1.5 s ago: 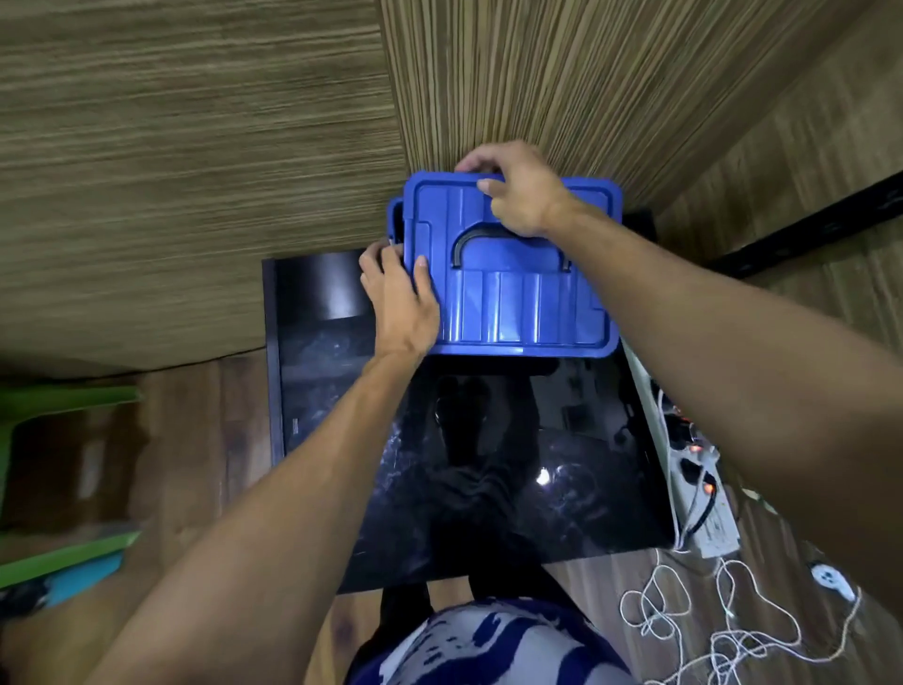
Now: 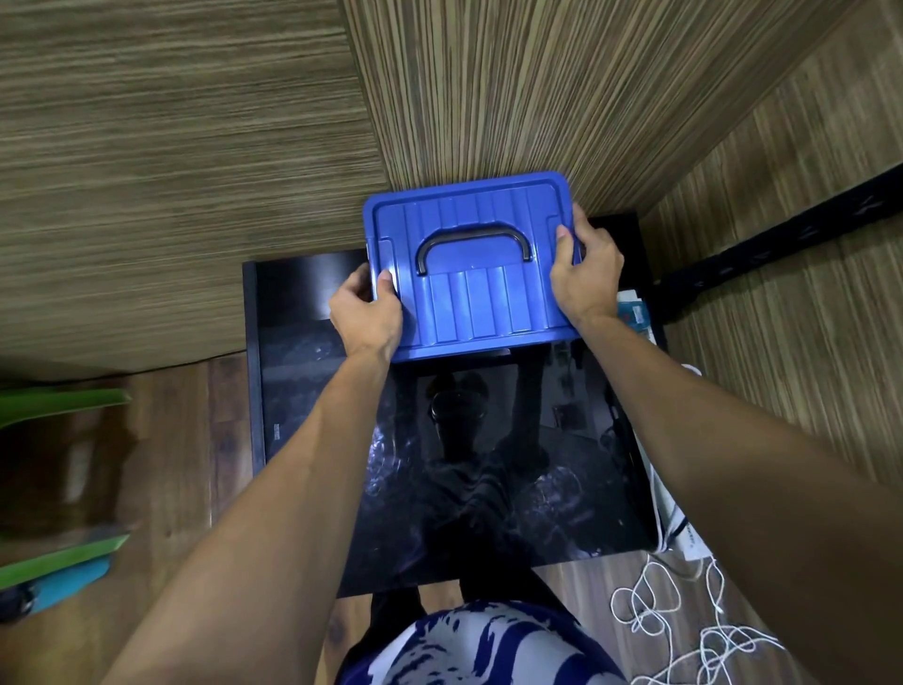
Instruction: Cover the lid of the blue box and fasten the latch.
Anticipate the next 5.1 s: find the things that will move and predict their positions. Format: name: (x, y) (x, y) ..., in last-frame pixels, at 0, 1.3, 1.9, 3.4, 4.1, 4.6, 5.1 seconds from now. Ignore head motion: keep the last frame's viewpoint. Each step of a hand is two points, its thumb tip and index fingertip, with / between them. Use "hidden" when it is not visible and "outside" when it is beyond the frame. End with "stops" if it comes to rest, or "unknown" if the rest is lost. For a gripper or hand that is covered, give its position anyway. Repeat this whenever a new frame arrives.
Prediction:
left hand: (383, 273)/(379, 266) (380, 267)/(368, 276) (378, 268)/(368, 279) (427, 258)/(361, 255) (536, 305)/(516, 240) (542, 315)/(526, 240) (542, 315)/(526, 241)
right hand: (565, 230)/(575, 207) (554, 247)/(551, 263) (550, 248)/(565, 258) (576, 257)/(562, 261) (581, 250)/(571, 251) (576, 246)/(557, 247) (572, 257)/(561, 259)

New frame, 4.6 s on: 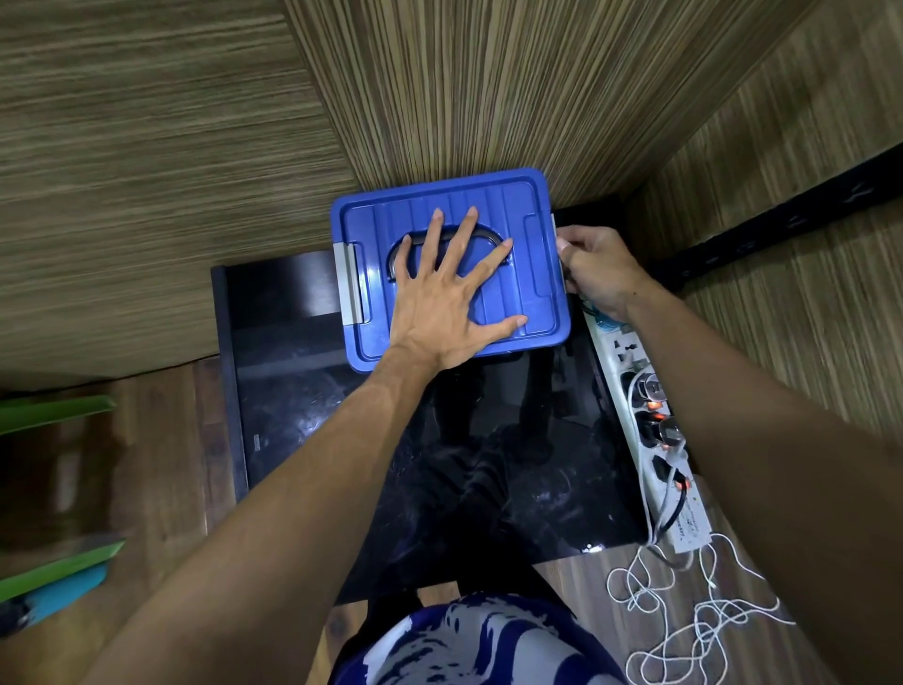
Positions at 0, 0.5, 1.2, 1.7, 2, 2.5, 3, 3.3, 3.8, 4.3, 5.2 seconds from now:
blue box lid with black handle: (450, 268) (451, 268) (452, 264) (454, 264) (452, 266) (450, 271) (448, 271) (447, 271) (449, 270) (447, 271) (441, 286)
grey box latch: (559, 250) (558, 250) (560, 253) (562, 254) (563, 255) (558, 255) (556, 256) (553, 255) (546, 256) (544, 253) (539, 261)
left hand: (522, 315)/(503, 236) (522, 315)/(503, 237) (521, 352)/(502, 268) (523, 350)/(495, 288) (524, 352)/(503, 274) (532, 334)/(515, 252) (530, 334)/(513, 252) (530, 336)/(513, 253) (463, 285)/(455, 238) (349, 272)/(350, 291) (342, 313)/(347, 333)
right hand: (556, 240)/(536, 241) (553, 252)/(541, 253) (545, 248)/(548, 247) (556, 249)/(551, 229) (556, 254)/(547, 239) (560, 250)/(547, 246) (549, 245)/(542, 250) (536, 248)/(536, 251) (537, 238)/(536, 250) (532, 239)/(529, 243) (549, 278)/(550, 249)

